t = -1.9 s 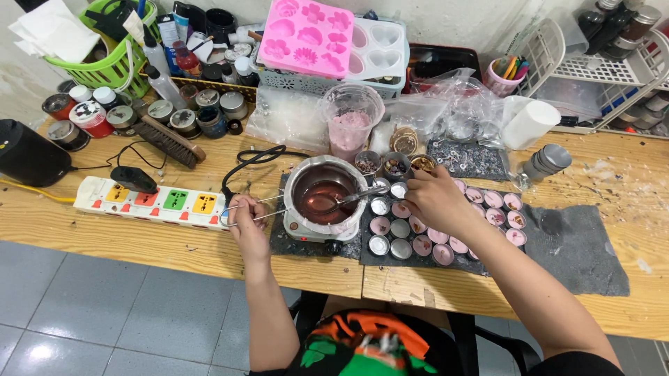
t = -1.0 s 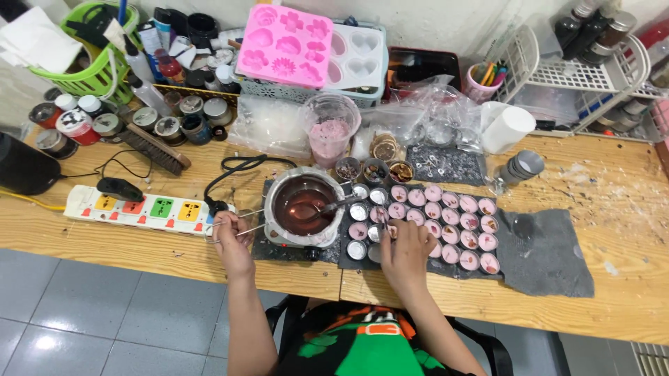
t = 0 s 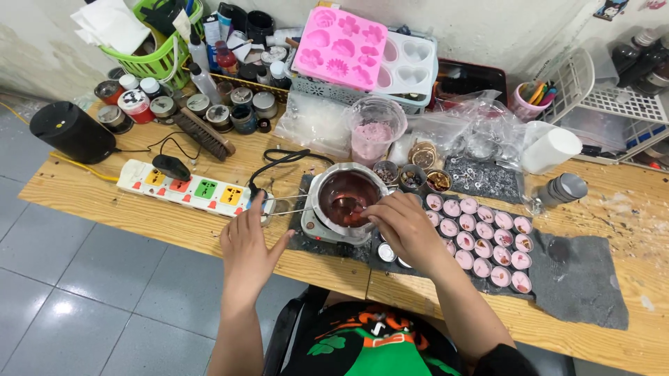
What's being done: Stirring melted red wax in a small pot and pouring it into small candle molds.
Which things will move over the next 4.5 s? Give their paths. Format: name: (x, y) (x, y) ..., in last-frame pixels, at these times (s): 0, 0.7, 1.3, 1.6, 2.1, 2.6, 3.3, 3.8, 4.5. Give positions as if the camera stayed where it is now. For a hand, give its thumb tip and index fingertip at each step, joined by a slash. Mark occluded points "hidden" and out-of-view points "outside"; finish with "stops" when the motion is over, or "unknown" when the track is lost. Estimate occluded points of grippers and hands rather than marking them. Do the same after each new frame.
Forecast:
metal spoon: (364, 215) (371, 215) (374, 193) (371, 196) (365, 203) (359, 207) (366, 195) stops
left hand: (293, 232)/(259, 195) (300, 229)/(288, 210) stops
right hand: (371, 221)/(366, 213) (386, 221)/(379, 215) (404, 192)/(393, 190) (385, 208)/(378, 200) (375, 213)/(369, 207) (374, 209)/(368, 203) (379, 202)/(375, 198) stops

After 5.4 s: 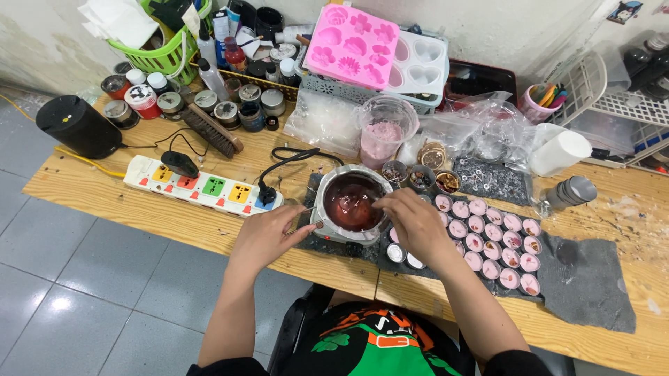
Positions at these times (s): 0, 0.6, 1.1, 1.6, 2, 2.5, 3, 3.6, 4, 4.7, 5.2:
metal spoon: (369, 201) (375, 192) (375, 196) (375, 210) (380, 214) (384, 223) (382, 225) (385, 216) (409, 210) (540, 179) (541, 169)
left hand: (314, 229)/(303, 210) (313, 228)/(303, 209) (313, 228)/(303, 209) (313, 229)/(303, 209) (313, 227)/(298, 201) (276, 213)/(274, 200) (277, 190)/(280, 190) (281, 189)/(283, 188) stops
right hand: (388, 208)/(382, 201) (396, 206)/(389, 200) (393, 209)/(386, 201) (406, 203)/(394, 205) (422, 210)/(409, 212) (422, 238)/(413, 237) (419, 244)/(411, 243) (431, 224)/(417, 221) (465, 217)/(448, 214) (573, 188)/(563, 186) (565, 189)/(556, 185)

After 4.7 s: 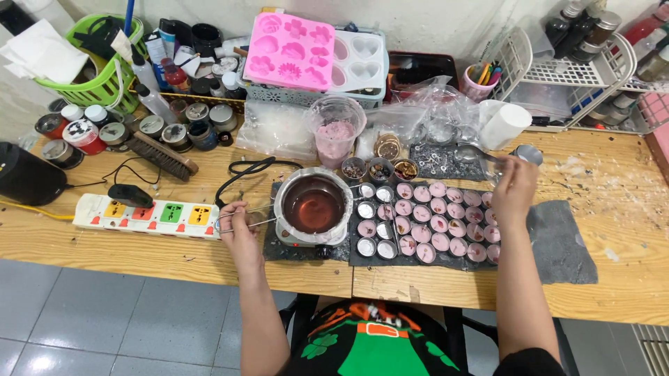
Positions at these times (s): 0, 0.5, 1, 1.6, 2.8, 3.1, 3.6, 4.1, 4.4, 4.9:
metal spoon: (487, 157) (484, 147) (346, 198) stops
metal tweezers: (396, 233) (396, 233) (395, 227) (394, 221) (403, 208) (396, 207) (421, 199) (325, 203) (352, 216) (418, 238)
pink tealight candle in a metal cup: (367, 228) (367, 228) (367, 228) (367, 228) (367, 228) (367, 228) (374, 212) (312, 213) stops
right hand: (514, 161)/(505, 160) (503, 164)/(496, 161) (371, 194)/(361, 187) (392, 228)/(407, 231) (401, 209)/(403, 206) (385, 210)/(394, 207) (416, 197)/(423, 192) (320, 206)/(325, 197) (350, 218)/(359, 208) (408, 232)/(416, 220)

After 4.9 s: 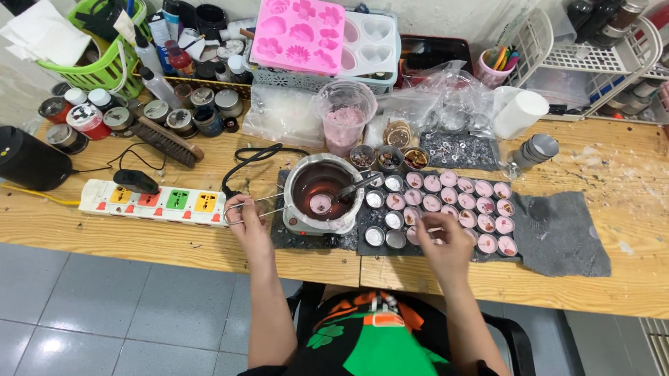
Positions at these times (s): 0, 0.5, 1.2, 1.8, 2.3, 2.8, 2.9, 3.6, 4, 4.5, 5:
metal spoon: (358, 186) (358, 186) (350, 178) (347, 176) (339, 192) (344, 193) (338, 195) (337, 199) (340, 202) (338, 196) (342, 197)
metal tweezers: (431, 230) (390, 216) (394, 235) stops
right hand: (420, 223)/(428, 211) (387, 221)/(396, 218) (361, 179)/(358, 175) (373, 164)/(367, 166) (346, 189)/(350, 186) (353, 196)/(352, 191) (351, 195)/(350, 190) (355, 206)/(347, 199) (353, 211)/(347, 204) (354, 203)/(346, 195) (357, 196)/(352, 192)

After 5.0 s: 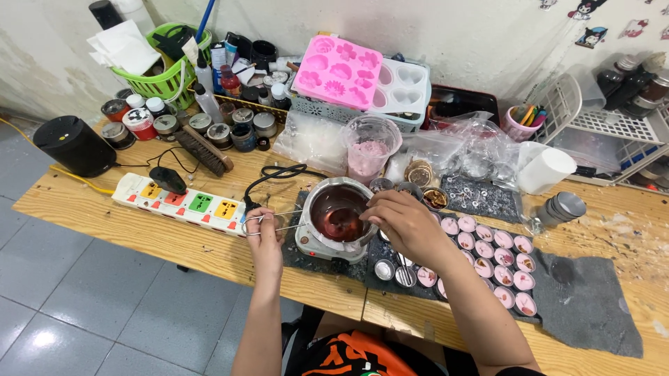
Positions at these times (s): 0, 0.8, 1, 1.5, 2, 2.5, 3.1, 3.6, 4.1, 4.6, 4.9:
metal spoon: (355, 218) (355, 219) (360, 228) (357, 227) (358, 226) (358, 217) (362, 229) (359, 213) (371, 201) (355, 213) (362, 219)
pink tealight candle in a metal cup: (337, 227) (342, 221) (337, 232) (333, 228) (329, 230) (336, 221) (335, 234) (341, 219) (332, 212) (323, 224) (334, 224)
right hand: (369, 220)/(365, 215) (368, 230)/(364, 221) (374, 236)/(370, 230) (373, 232)/(368, 227) (369, 226)/(366, 225) (372, 222)/(371, 218) (375, 232)/(370, 229) (368, 220)/(368, 215) (387, 213)/(384, 209) (364, 216)/(366, 213) (381, 208)/(375, 212)

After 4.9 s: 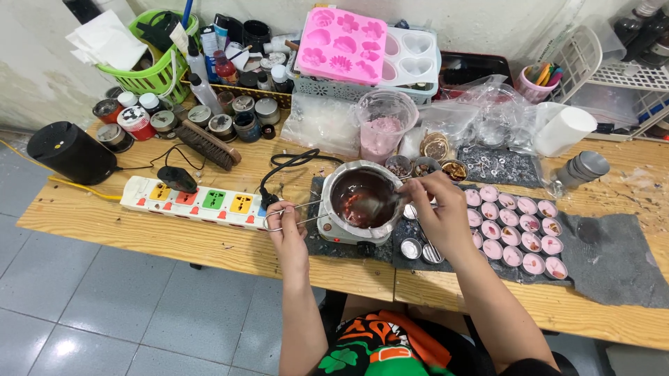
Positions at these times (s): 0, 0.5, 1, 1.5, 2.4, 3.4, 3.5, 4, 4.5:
left hand: (290, 208)/(291, 207) (294, 204)/(294, 205) (302, 207)/(305, 206) (302, 207)/(306, 205) (301, 206)/(308, 207) (295, 207)/(298, 207) stops
right hand: (410, 186)/(403, 191) (393, 204)/(395, 199) (414, 196)/(411, 190) (398, 203)/(397, 198) (399, 203)/(392, 196) (402, 202)/(400, 194) (402, 201)/(401, 198) (413, 184)/(403, 184) (418, 228)/(436, 229)

